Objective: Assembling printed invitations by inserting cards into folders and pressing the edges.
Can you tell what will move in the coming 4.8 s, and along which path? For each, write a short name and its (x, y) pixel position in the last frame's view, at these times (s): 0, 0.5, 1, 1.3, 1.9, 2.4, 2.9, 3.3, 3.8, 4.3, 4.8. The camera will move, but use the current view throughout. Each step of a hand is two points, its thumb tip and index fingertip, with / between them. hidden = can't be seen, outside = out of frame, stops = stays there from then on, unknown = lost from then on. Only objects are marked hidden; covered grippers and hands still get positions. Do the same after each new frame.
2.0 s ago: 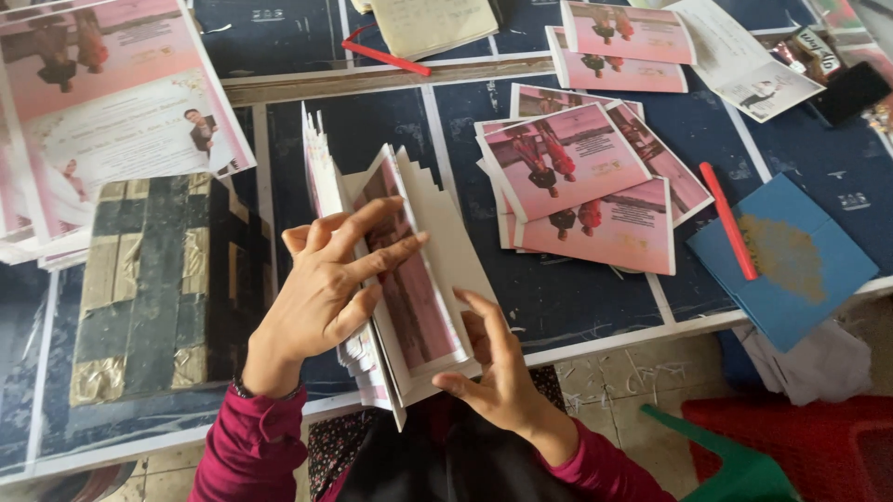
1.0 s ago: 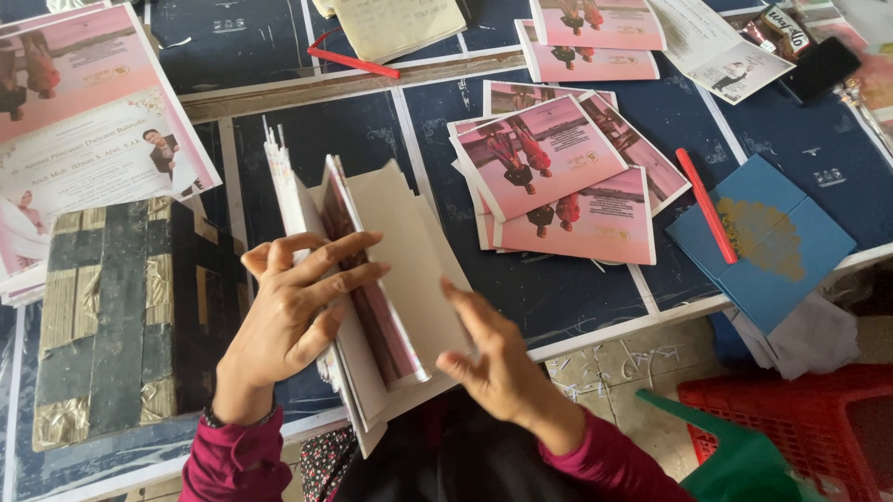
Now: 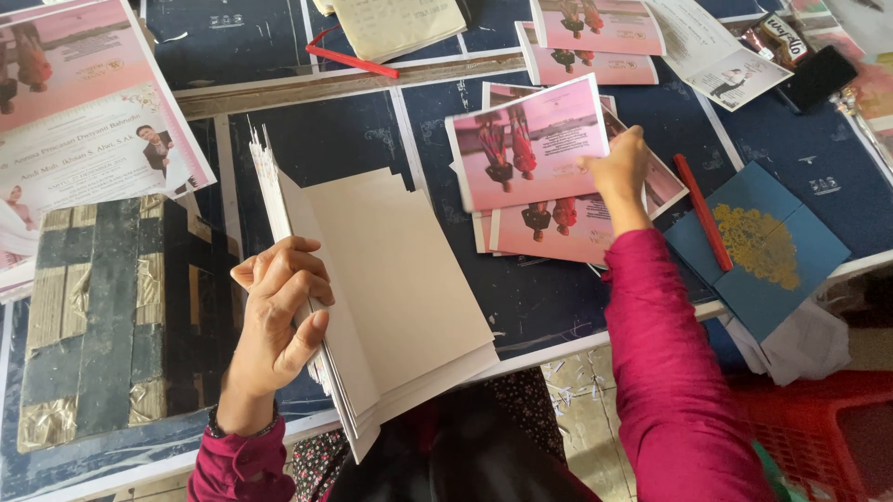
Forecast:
stack of nested folded invitations: (356, 293) (348, 303) (335, 300) (325, 297) (332, 307) (357, 298) (358, 298) (357, 295) (354, 305) (366, 298) (367, 296)
folded pink invitation card: (530, 142) (415, 240) hidden hidden hidden hidden hidden hidden hidden hidden hidden
folded pink invitation card: hidden (515, 257) (461, 314) (455, 302) (363, 296) hidden hidden hidden hidden hidden hidden
folded pink invitation card: (558, 227) (558, 227) (558, 227) (558, 227) (558, 227) (571, 210) (561, 211) (547, 207) (422, 289) hidden hidden
folded pink invitation card: (645, 165) (645, 165) (645, 165) (645, 165) (645, 165) (645, 165) (645, 165) (645, 165) (645, 165) (645, 165) (623, 193)
left hand: (326, 317)/(333, 312) (338, 314)/(362, 254) (333, 320)/(324, 326) (326, 314)/(322, 320) (352, 318)/(387, 277) (349, 327)/(341, 330) (343, 328)/(338, 332) (338, 326)/(335, 335) (344, 316)/(378, 269) (351, 323)/(339, 335) (356, 330)/(343, 336)
right hand: (575, 162)/(619, 141) (413, 352)/(417, 296) (521, 336)/(533, 336) (509, 317)/(512, 320) (411, 317)/(409, 310) (618, 236)/(658, 225) (622, 228)/(644, 229) (613, 228)/(626, 221) (422, 385)/(405, 354) (606, 233)/(617, 223) (612, 230)/(626, 199)

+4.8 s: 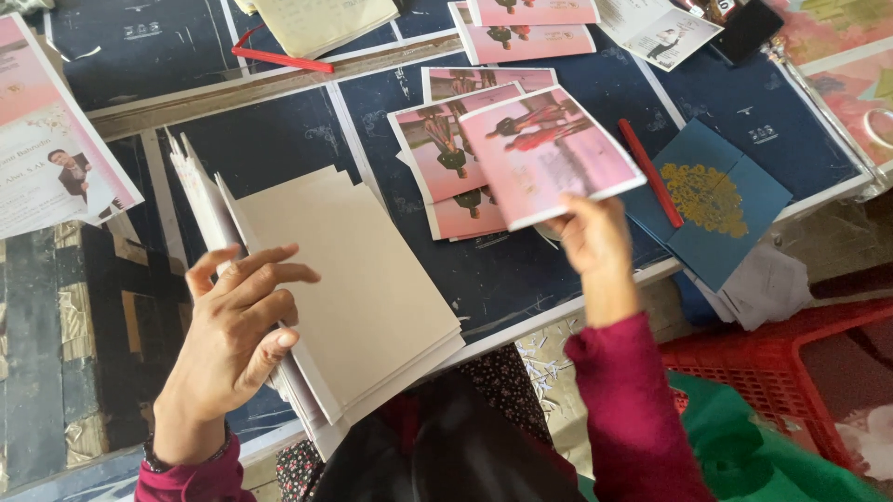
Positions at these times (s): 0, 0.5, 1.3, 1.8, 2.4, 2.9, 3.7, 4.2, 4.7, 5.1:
stack of nested folded invitations: (307, 293) (298, 298) (307, 298) (302, 305) (316, 282) (309, 287) (304, 296) (325, 287) (335, 291) (332, 293)
folded pink invitation card: (550, 156) (320, 298) hidden hidden hidden hidden hidden hidden hidden hidden
folded pink invitation card: (440, 145) (440, 145) (474, 134) (342, 268) hidden hidden hidden hidden hidden hidden
folded pink invitation card: (472, 81) (472, 81) (472, 81) (472, 81) (491, 102) (481, 91) (319, 268) hidden hidden hidden
folded pink invitation card: hidden (478, 158) (478, 158) (478, 158) (478, 158) (478, 158) (478, 158) (493, 141) (500, 136) (459, 173)
left hand: (294, 328)/(290, 337) (284, 319)/(337, 271) (283, 319)/(298, 322) (287, 307)/(313, 266) (302, 309)/(348, 258) (308, 302)/(354, 258) (298, 303)/(325, 245) (297, 304)/(308, 316) (290, 309)/(317, 298) (293, 309)/(305, 246)
right hand: (561, 198)/(573, 166) (386, 432)/(375, 325) (525, 154)/(542, 158) (372, 388)/(379, 385) (523, 144)/(567, 127) (530, 131)/(554, 133) (383, 409)/(386, 399) (534, 177)/(567, 162) (542, 174)/(556, 178) (463, 298)/(460, 267)

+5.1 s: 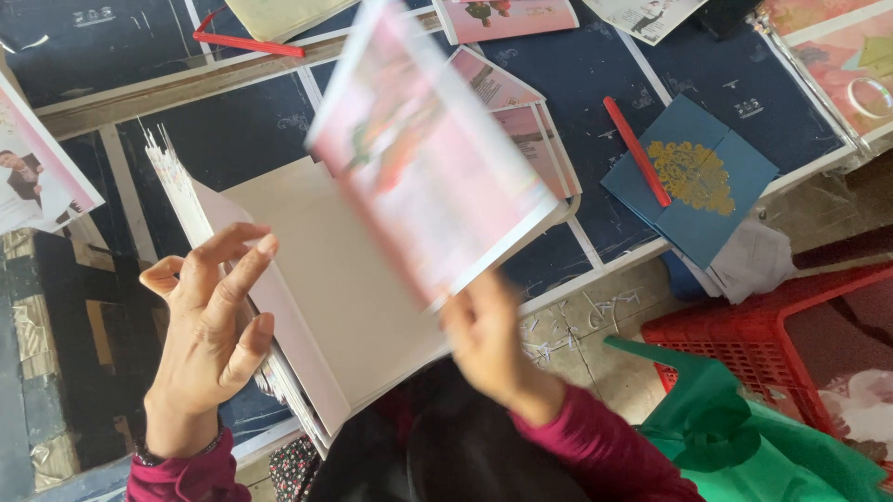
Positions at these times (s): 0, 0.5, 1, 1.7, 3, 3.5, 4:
stack of nested folded invitations: (307, 293) (303, 295) (303, 292) (302, 310) (305, 295) (301, 291) (291, 280)
folded pink invitation card: (530, 151) (530, 151) (479, 164) (371, 233) hidden hidden hidden
folded pink invitation card: hidden hidden hidden (503, 165) (500, 146) (292, 319) hidden
folded pink invitation card: (486, 81) (486, 81) (486, 81) (486, 81) (486, 81) (486, 81) (454, 120)
left hand: (266, 312)/(274, 244) (266, 310)/(274, 310) (274, 309)/(275, 309) (274, 317)/(287, 249) (266, 314)/(272, 315) (260, 307)/(310, 292) (268, 306)/(281, 309)
right hand: (446, 290)/(443, 259) (497, 195)/(506, 185) (514, 189)/(572, 165) (407, 350)/(417, 361) (563, 163)/(591, 156) (362, 434)/(308, 381) (498, 123)/(523, 71)

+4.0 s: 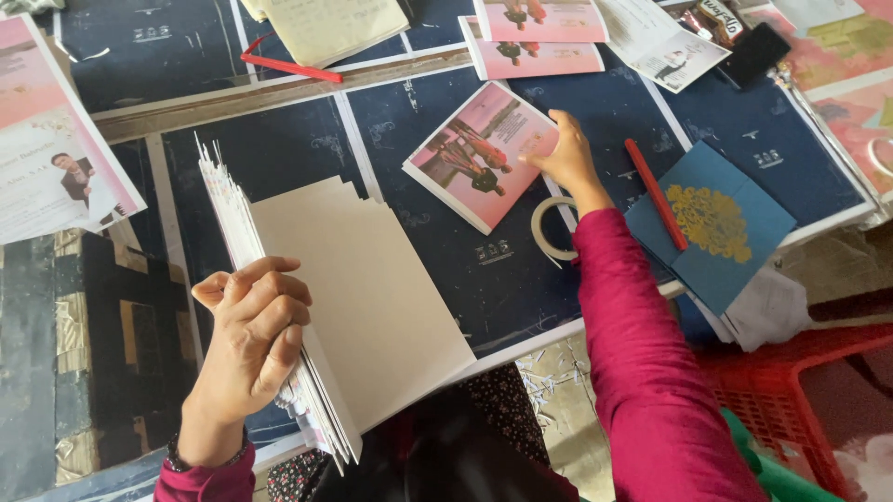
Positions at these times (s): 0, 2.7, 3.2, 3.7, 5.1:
stack of nested folded invitations: (321, 300) (313, 283) (324, 316) (313, 322) (320, 317)
folded pink invitation card: (540, 18) (540, 197) (540, 210) (541, 205) hidden
folded pink invitation card: (534, 57) (473, 224) (492, 251) (492, 251) (516, 225)
left hand: (299, 324)/(308, 326) (280, 330)/(298, 339) (286, 322)/(293, 342) (291, 331)/(295, 341) (308, 334)/(315, 339)
right hand: (522, 158)/(550, 112) (520, 285)/(537, 244) (606, 235)/(627, 239) (591, 230)/(599, 215) (529, 285)/(547, 250)

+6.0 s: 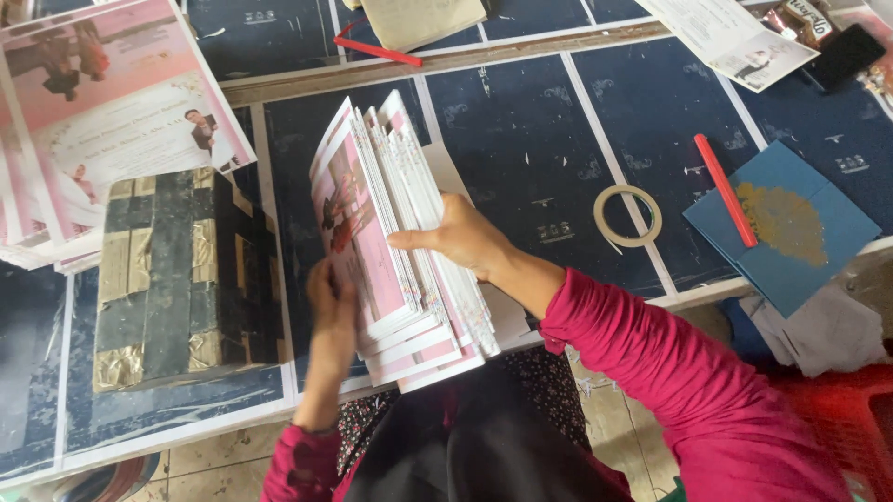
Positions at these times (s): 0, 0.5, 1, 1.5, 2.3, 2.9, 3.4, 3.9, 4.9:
stack of nested folded invitations: (398, 244) (407, 254) (443, 193) (445, 241) (397, 237) (387, 234) (451, 246) (538, 196) (813, 152)
left hand: (344, 282)/(321, 257) (353, 284)/(337, 266) (392, 313)/(353, 252) (458, 363)/(462, 209) (366, 326)/(371, 275) (369, 271)/(377, 241) (413, 229)/(398, 203) (474, 192)/(445, 189) (671, 183)/(672, 163)
right hand: (373, 239)/(393, 219) (424, 298)/(438, 265) (515, 293)/(519, 240) (494, 316)/(526, 220) (476, 311)/(503, 237) (479, 296)/(503, 249) (553, 269)/(582, 251) (593, 270)/(619, 257) (827, 211)/(854, 245)

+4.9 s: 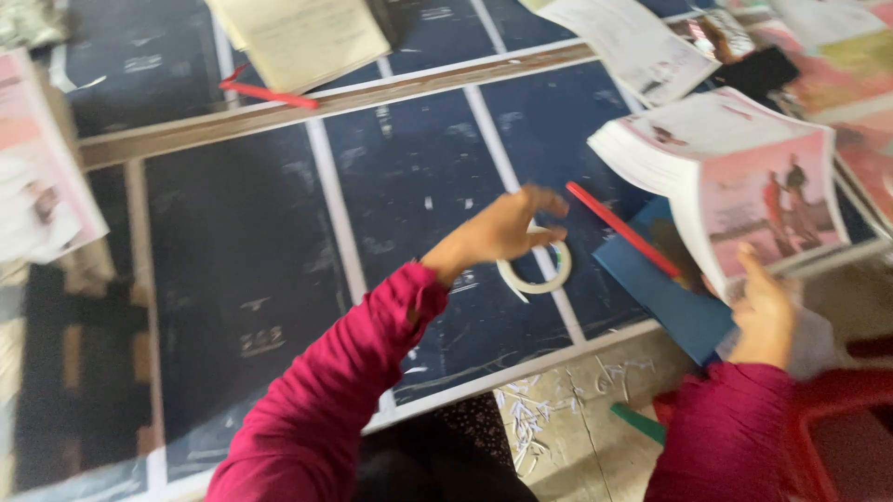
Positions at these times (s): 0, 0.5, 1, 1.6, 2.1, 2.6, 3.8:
stack of nested folded invitations: (726, 181) (620, 157) stops
red folding stick: (624, 230) (612, 224) (561, 203) (433, 293) stops
bunch of unfolded invitation sheets: (39, 174) (39, 174) (39, 174) (35, 184) (28, 187) (15, 187) (284, 111)
left hand: (559, 239)/(563, 215) (135, 468)/(146, 395) outside outside outside outside outside
right hand: (743, 241)/(775, 272) (640, 231)/(644, 229) (560, 220)/(566, 212) (276, 270)/(285, 244) (44, 232)/(66, 217) outside/(33, 216) (239, 105)/(249, 72)

